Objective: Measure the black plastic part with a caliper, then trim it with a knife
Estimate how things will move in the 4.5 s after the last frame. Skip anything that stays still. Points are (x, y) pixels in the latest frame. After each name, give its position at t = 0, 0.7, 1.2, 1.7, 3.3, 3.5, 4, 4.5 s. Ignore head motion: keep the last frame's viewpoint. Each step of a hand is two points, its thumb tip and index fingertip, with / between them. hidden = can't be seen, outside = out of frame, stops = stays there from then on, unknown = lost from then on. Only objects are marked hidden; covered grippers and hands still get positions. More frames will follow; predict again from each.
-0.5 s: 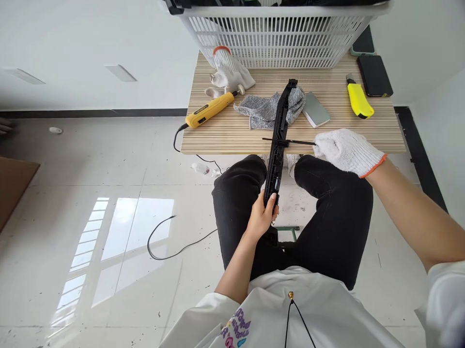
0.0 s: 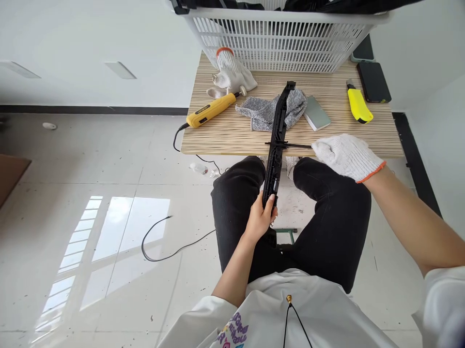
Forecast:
long black plastic part: (275, 161) (277, 164) (276, 165) (276, 165) (279, 167) (279, 167) (271, 171) (275, 149)
black caliper: (296, 146) (301, 132) (300, 131) (300, 128) hidden (327, 101) stops
yellow utility knife: (358, 103) (358, 103) (358, 103) (358, 103) (358, 103) (358, 103) (362, 92) (389, 118)
left hand: (274, 194)/(272, 202) (275, 195)/(273, 202) (275, 195)/(274, 202) (275, 195)/(274, 202) (277, 197)/(274, 204) (276, 197)/(274, 203) (267, 196)/(274, 196) (279, 143)/(284, 153)
right hand: (316, 145)/(327, 158) (320, 129)/(318, 146) (310, 125)/(320, 142) (309, 120)/(334, 138) unknown

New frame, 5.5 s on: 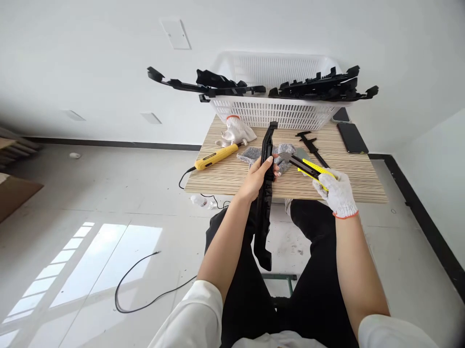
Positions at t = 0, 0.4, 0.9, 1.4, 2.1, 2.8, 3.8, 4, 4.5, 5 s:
long black plastic part: (265, 193) (259, 194) (263, 203) (263, 205) (261, 197) (270, 182) (265, 173) (265, 173) (266, 173) (264, 167)
yellow utility knife: (312, 169) (298, 177) (295, 181) (297, 180) (294, 190) (303, 175) (300, 187) (301, 187) (303, 183) (303, 182)
left hand: (274, 154)/(275, 159) (258, 144)/(267, 167) (267, 158)/(268, 153) (269, 162)/(268, 153) (263, 151)/(265, 149) (280, 172)/(276, 151) (268, 157)/(258, 171) (269, 158)/(263, 168) (268, 158)/(264, 168) (265, 156)/(265, 164)
right hand: (315, 178)/(319, 179) (306, 184)/(308, 183) (304, 184)/(303, 181) (304, 188)/(302, 181) (298, 195)/(297, 188) (305, 180)/(305, 174) (303, 189)/(302, 182) (304, 189)/(302, 183) (305, 189)/(303, 183) (305, 186)/(303, 179)

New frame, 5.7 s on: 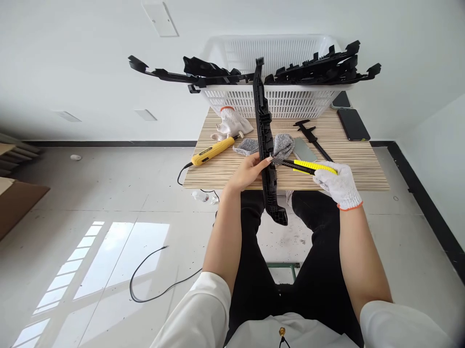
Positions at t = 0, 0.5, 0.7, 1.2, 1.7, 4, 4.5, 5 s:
long black plastic part: (264, 141) (261, 138) (258, 135) (257, 130) (258, 120) (265, 116) (262, 108) (270, 105)
yellow utility knife: (311, 167) (308, 177) (305, 175) (308, 164) (307, 175) hidden (312, 172) (311, 172)
left hand: (274, 159)/(273, 162) (270, 149)/(270, 160) (266, 145)/(268, 157) (279, 166)/(275, 155) (258, 137)/(264, 149) (266, 149)/(272, 156) (273, 160)/(277, 160) (261, 146)/(266, 155)

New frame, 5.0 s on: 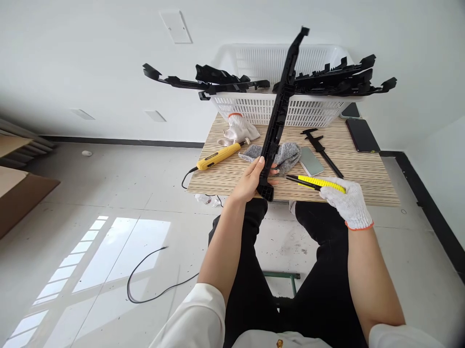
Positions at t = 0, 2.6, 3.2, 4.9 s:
long black plastic part: (279, 114) (279, 101) (280, 99) (272, 113)
yellow utility knife: (318, 184) hidden hidden (358, 166)
left hand: (268, 155)/(273, 163) (280, 171)/(276, 157) (272, 160)/(276, 158) (275, 148)/(276, 147)

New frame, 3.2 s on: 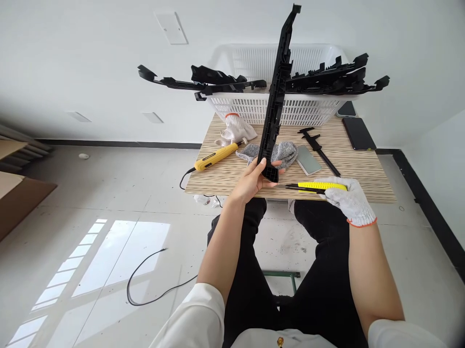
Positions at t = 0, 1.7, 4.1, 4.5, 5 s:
long black plastic part: (276, 99) (268, 112) (290, 152) (280, 137) (270, 95)
yellow utility knife: hidden (355, 164) (360, 163) (360, 163) (343, 161)
left hand: (270, 159)/(273, 157) (272, 147)/(274, 146) (317, 221)/(311, 219) (298, 190)/(298, 196) (285, 139)/(280, 137)

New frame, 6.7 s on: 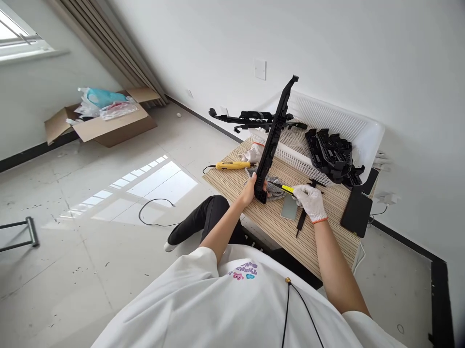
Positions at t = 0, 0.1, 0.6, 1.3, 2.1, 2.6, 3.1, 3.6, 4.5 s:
long black plastic part: (272, 141) (272, 140) (271, 141) (257, 135) (259, 132) (271, 130) (268, 130) (274, 132) (276, 135)
yellow utility knife: (290, 189) (289, 189) (292, 189) (289, 188) (296, 191) (294, 191) (291, 197) (295, 199) (294, 202)
left hand: (255, 171)/(267, 183) (256, 171)/(268, 182) (256, 173)/(268, 185) (263, 180)/(266, 177) (264, 185)/(263, 169) (266, 181)/(269, 174) (267, 185)/(265, 176) (269, 190)/(265, 180) (266, 182)/(269, 179)
right hand: (293, 190)/(291, 190) (293, 190)/(291, 189) (292, 192)/(290, 190) (292, 191)/(289, 188) (302, 186)/(299, 191) (301, 186)/(298, 192) (302, 193)/(294, 200) (305, 190)/(299, 199) (303, 192)/(302, 203)

